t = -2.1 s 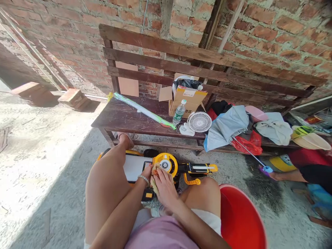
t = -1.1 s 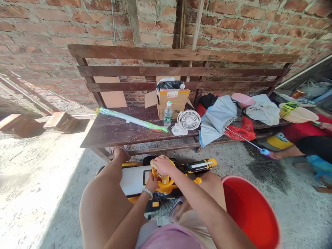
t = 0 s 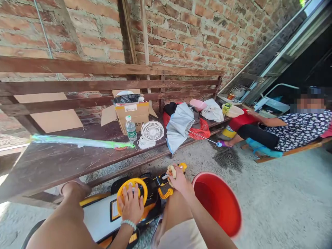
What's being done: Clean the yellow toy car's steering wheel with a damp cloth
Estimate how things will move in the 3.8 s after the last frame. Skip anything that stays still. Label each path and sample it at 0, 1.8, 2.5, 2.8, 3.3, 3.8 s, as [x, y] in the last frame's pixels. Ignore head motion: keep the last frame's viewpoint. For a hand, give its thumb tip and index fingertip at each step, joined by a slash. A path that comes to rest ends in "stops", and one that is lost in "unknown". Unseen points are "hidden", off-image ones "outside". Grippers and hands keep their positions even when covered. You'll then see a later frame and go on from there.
yellowish patterned cloth: [171, 172] hidden [183, 166] [179, 165] [179, 167] [165, 174]

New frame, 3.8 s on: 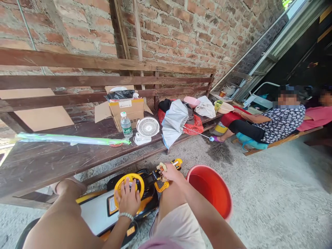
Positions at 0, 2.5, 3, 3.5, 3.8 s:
yellowish patterned cloth: [162, 168] hidden hidden [179, 153] [164, 162]

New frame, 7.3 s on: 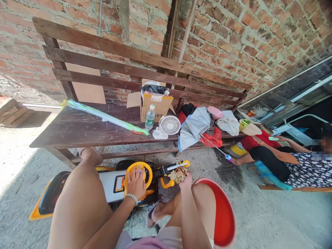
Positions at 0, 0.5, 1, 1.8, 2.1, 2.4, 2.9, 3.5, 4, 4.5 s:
yellowish patterned cloth: hidden hidden [172, 177] [164, 171] [164, 174] [167, 171] [164, 169] [180, 169] [194, 160] [186, 166]

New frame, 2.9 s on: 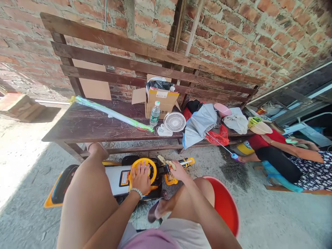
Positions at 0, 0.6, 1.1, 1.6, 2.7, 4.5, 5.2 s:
yellowish patterned cloth: [169, 166] [184, 167] [199, 158] [190, 164] [179, 167] [188, 162] [184, 164]
left hand: [146, 179]/[148, 167] [146, 178]/[148, 166] [146, 177]/[149, 167] [146, 178]/[148, 167] [146, 178]/[148, 167] [145, 178]/[147, 167] [141, 173]/[136, 161]
right hand: [172, 168]/[169, 164] [184, 168]/[182, 164] [198, 158]/[197, 155] [191, 161]/[191, 159] [180, 167]/[178, 163] [190, 163]/[189, 158] [183, 158]/[184, 159]

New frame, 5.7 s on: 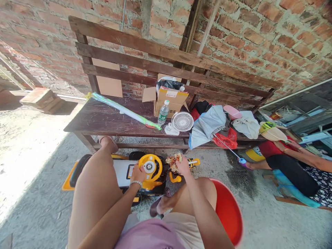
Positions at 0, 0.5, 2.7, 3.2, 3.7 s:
yellowish patterned cloth: [174, 163] [170, 165] [175, 158] [191, 165] [176, 164]
right hand: [177, 160]/[176, 156] [171, 165]/[171, 161] [174, 157]/[171, 156] [187, 162]/[186, 162] [178, 164]/[176, 163]

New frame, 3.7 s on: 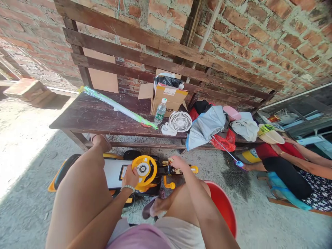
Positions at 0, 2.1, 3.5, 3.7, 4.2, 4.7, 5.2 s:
yellowish patterned cloth: [171, 165] [178, 173] [168, 186] [168, 183] [179, 177] [179, 174] [180, 171]
right hand: [173, 166]/[171, 165] [174, 168]/[176, 166] [171, 174]/[172, 174] [167, 177]/[168, 176] [181, 168]/[181, 169] unknown

